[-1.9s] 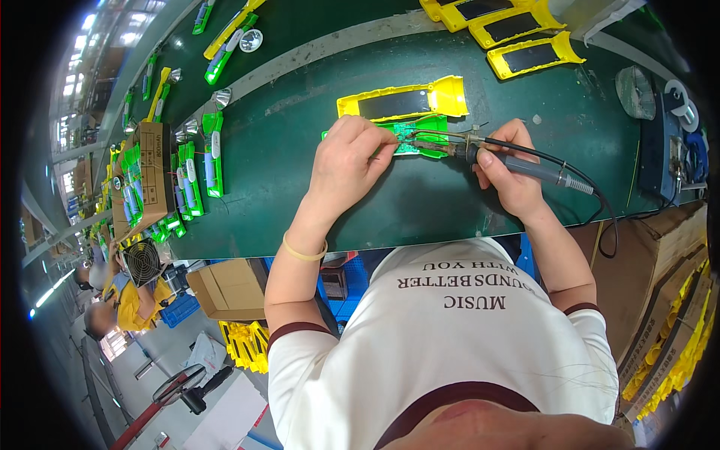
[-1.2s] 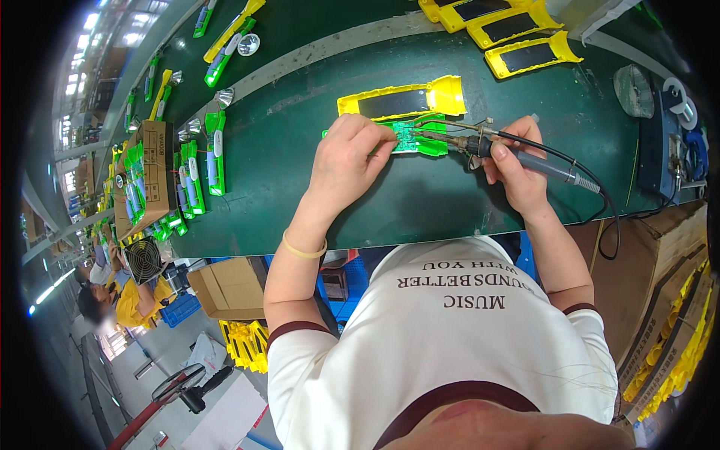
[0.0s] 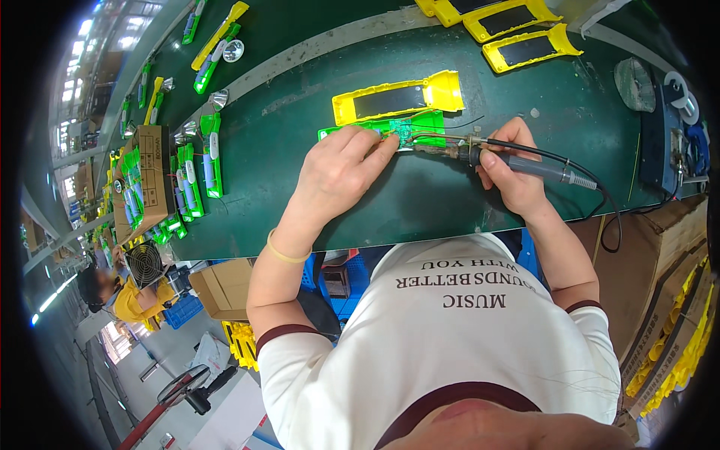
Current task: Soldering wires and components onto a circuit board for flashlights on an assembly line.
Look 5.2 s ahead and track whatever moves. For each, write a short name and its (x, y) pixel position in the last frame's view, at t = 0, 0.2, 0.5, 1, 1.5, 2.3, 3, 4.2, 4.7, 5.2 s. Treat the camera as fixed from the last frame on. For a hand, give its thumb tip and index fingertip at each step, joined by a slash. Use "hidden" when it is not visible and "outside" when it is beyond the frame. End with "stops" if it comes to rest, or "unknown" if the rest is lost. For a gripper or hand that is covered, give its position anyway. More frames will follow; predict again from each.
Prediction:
soldering iron with solder feeder: (512, 162) (514, 159) (536, 154) (496, 161) (506, 164) (540, 147) (560, 136) (515, 139) (545, 133) (530, 126)
green flashlight body with battery, circuit board and reflector: (389, 134) (390, 133) (393, 134) (373, 134) (380, 135) (381, 136) (369, 141) (366, 147) (366, 147) (386, 164)
yellow flashlight cover with solar panel: (396, 100) (396, 100) (396, 100) (396, 100) (396, 100) (396, 100) (396, 100) (396, 115) (397, 112) (420, 133)
left hand: (375, 156)/(391, 141) (376, 156)/(392, 141) (378, 155)/(396, 142) (350, 159)/(371, 146) (365, 155)/(380, 143) (372, 154)/(383, 141) (393, 114)/(391, 108) (407, 122)/(404, 118) (405, 119)/(403, 118) (430, 141)/(427, 138)
right hand: (482, 154)/(497, 149) (482, 153)/(497, 147) (521, 146)/(526, 140) (458, 158)/(472, 147) (477, 157)/(491, 150) (544, 139)/(538, 134) (562, 124)/(560, 123) (489, 133)/(504, 127) (519, 121)/(528, 114) (506, 110)/(508, 106)

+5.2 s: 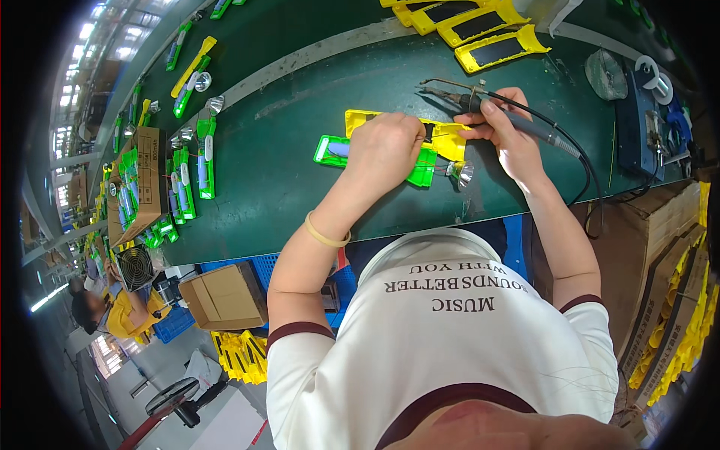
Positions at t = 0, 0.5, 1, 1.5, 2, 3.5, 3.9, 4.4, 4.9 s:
soldering iron with solder feeder: (509, 117) (508, 124) (467, 140) (456, 146) (530, 75) (534, 107) (537, 110) (536, 107) (524, 109)
green flashlight body with battery, circuit board and reflector: (376, 160) (384, 165) (384, 165) (384, 165) (379, 163) (238, 55) stops
yellow flashlight cover with solar panel: (407, 133) (411, 132) (395, 126) (391, 127) (405, 131) (241, 36) stops
green flashlight body with battery, circuit board and reflector: hidden hidden hidden hidden hidden outside outside outside (330, 128)
yellow flashlight cover with solar panel: (499, 49) (499, 49) (499, 49) (499, 49) (498, 50) (452, 89) (455, 97) (451, 90) (441, 88)
left hand: (417, 137)/(414, 135) (389, 155)/(377, 146) (354, 133)/(357, 130) (356, 133)/(357, 131) (354, 132)/(354, 129) (273, 12)/(263, 4) outside outside (293, 147)/(295, 133)
right hand: (486, 103)/(487, 101) (489, 110)/(494, 107) (441, 133)/(457, 130) (426, 143)/(441, 135) (501, 53)/(501, 42) (541, 110)/(531, 95) (553, 117)/(538, 102) (545, 110)/(533, 97) (523, 97)/(513, 88)

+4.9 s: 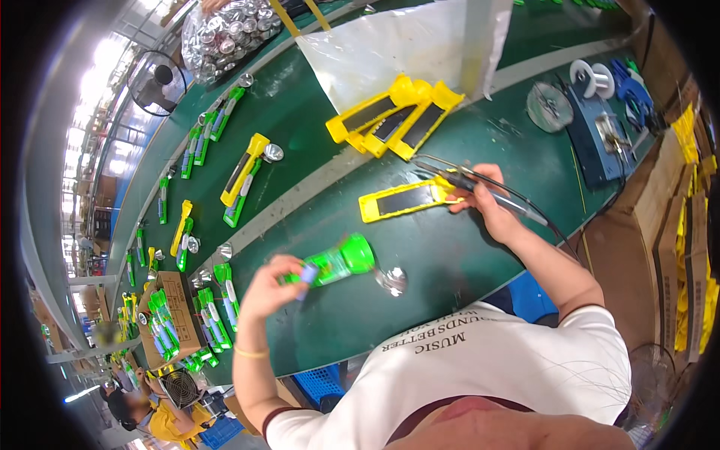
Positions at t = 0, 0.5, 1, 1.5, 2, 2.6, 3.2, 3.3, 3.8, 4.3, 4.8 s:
soldering iron with solder feeder: (484, 192) (483, 182) (483, 186) (485, 182) (482, 181) (458, 199) (493, 228) (490, 230) (475, 248) (471, 259) (470, 256)
green flashlight body with battery, circuit board and reflector: (328, 265) (336, 275) (343, 270) (349, 279) (354, 282) (370, 261) stops
yellow flashlight cover with solar panel: (409, 199) (409, 199) (408, 202) (410, 202) (411, 201) (380, 217) (364, 225) stops
left hand: (303, 283)/(301, 271) (307, 292)/(303, 277) (335, 286)/(320, 262) (327, 288)/(324, 271) (337, 293)/(331, 268) (369, 279)/(351, 250) (347, 284)/(341, 264) (358, 286)/(354, 269) (381, 274)/(380, 269) (377, 269)/(375, 264) (378, 269)/(375, 266)
right hand: (478, 185)/(469, 173) (484, 179)/(473, 166) (483, 181)/(474, 168) (484, 178)/(475, 166) (484, 178)/(476, 165) (442, 196)/(436, 181) (495, 218)/(490, 217) (489, 220)/(487, 219) (464, 244)/(473, 235) (448, 261)/(463, 248) (444, 260)/(458, 249)

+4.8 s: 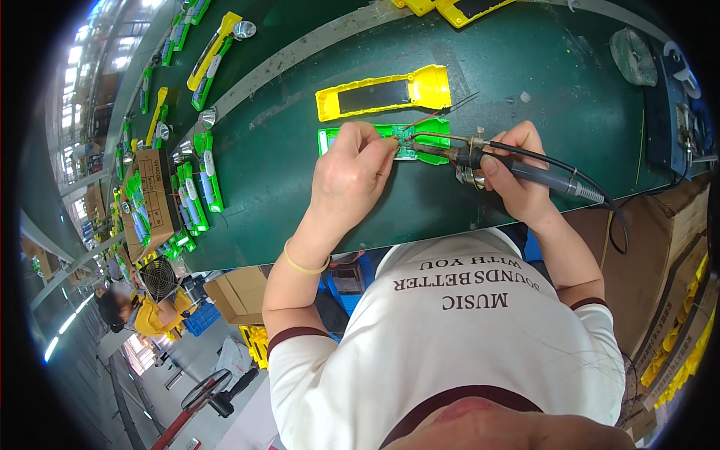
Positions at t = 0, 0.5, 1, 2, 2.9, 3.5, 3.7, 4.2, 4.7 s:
soldering iron with solder feeder: (514, 168) (517, 166) (521, 161) (514, 173) (577, 132) (546, 131) (531, 126) (532, 129) (518, 121)
green flashlight body with battery, circuit board and reflector: (387, 142) (387, 142) (386, 142) (386, 143) (370, 146) (370, 146) (370, 146) (370, 146) (378, 164)
yellow flashlight cover with solar panel: (381, 94) (381, 94) (381, 94) (381, 94) (381, 94) (389, 108) (386, 110) (388, 110) (406, 129)
left hand: (391, 152)/(389, 147) (390, 151)/(388, 144) (356, 166)/(341, 164) (382, 160)/(395, 152) (392, 119)/(388, 106) (398, 116)/(398, 108) (396, 120)/(397, 112) (396, 118)/(396, 112) (413, 137)/(414, 134)
right hand: (481, 162)/(501, 154) (488, 157)/(506, 152) (495, 153)/(510, 147) (482, 166)/(500, 160) (583, 120)/(573, 117) (532, 118)/(540, 114) (500, 118)/(516, 111) (502, 120)/(516, 113) (486, 103)/(492, 95)

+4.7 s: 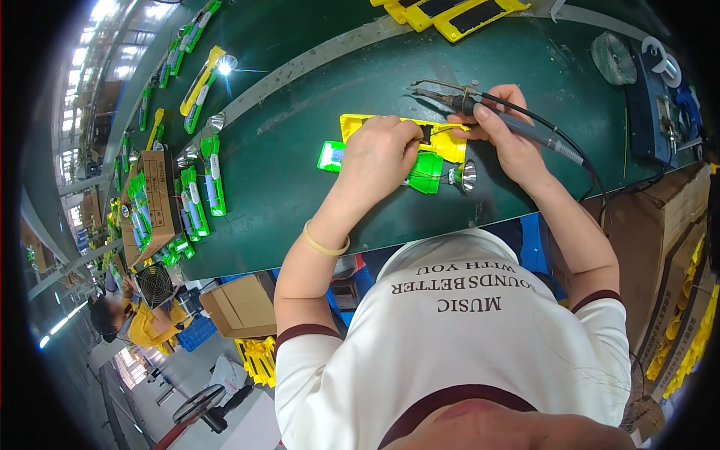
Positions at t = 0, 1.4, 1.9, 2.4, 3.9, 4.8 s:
soldering iron with solder feeder: (506, 121) (509, 129) (461, 147) (507, 127) (534, 93) (529, 100)
green flashlight body with battery, circuit board and reflector: (380, 165) (387, 171) (387, 171) (387, 171) (366, 155) (232, 49)
yellow flashlight cover with solar panel: (405, 135) (406, 134) (389, 135) (399, 134) (350, 130) (227, 32)
yellow flashlight cover with solar panel: (479, 16) (479, 16) (479, 16) (479, 16) (431, 74) (424, 70)
left hand: (411, 142)/(412, 139) (355, 153)/(351, 142) (355, 143)/(356, 136) (353, 140)/(355, 134) (333, 158)/(313, 135) (312, 8)/outside
right hand: (477, 107)/(482, 101) (480, 123)/(491, 112) (429, 147)/(447, 135) (489, 109)/(492, 104) (532, 83)/(518, 68) (525, 86)/(511, 74)

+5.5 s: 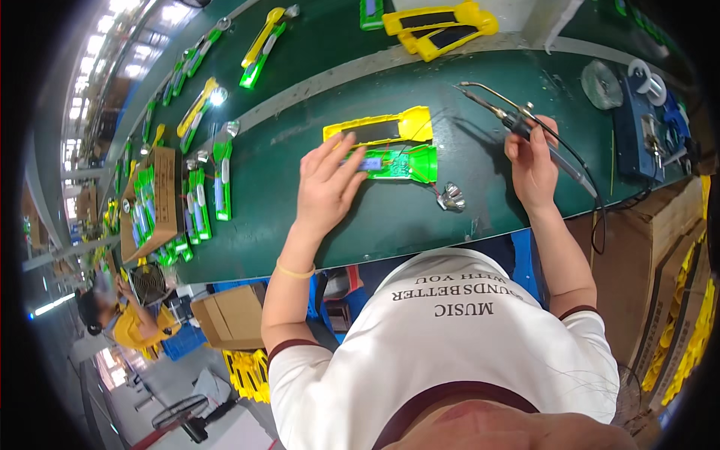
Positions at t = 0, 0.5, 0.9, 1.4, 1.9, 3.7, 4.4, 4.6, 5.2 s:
soldering iron with solder feeder: (537, 141) (504, 166) (486, 181) (494, 174) (502, 170) (512, 180) (537, 138) (528, 141) (500, 135)
yellow flashlight cover with solar panel: (378, 129) (378, 129) (378, 129) (378, 129) (378, 129) (378, 129) (378, 129) (393, 128) (396, 135)
left hand: (363, 177)/(363, 151) (386, 173)/(385, 166) (384, 173)/(381, 167) (385, 171)/(381, 167) (344, 189)/(335, 183) (375, 184)/(394, 168) (414, 159)/(408, 150) (403, 143)/(402, 138) (404, 141)/(404, 139)
right hand: (540, 127)/(527, 120) (494, 156)/(499, 152) (463, 177)/(478, 170) (476, 169)/(485, 164) (486, 163)/(493, 160) (498, 171)/(505, 167) (539, 126)/(531, 128) (522, 126)/(522, 128) (475, 137)/(487, 131)

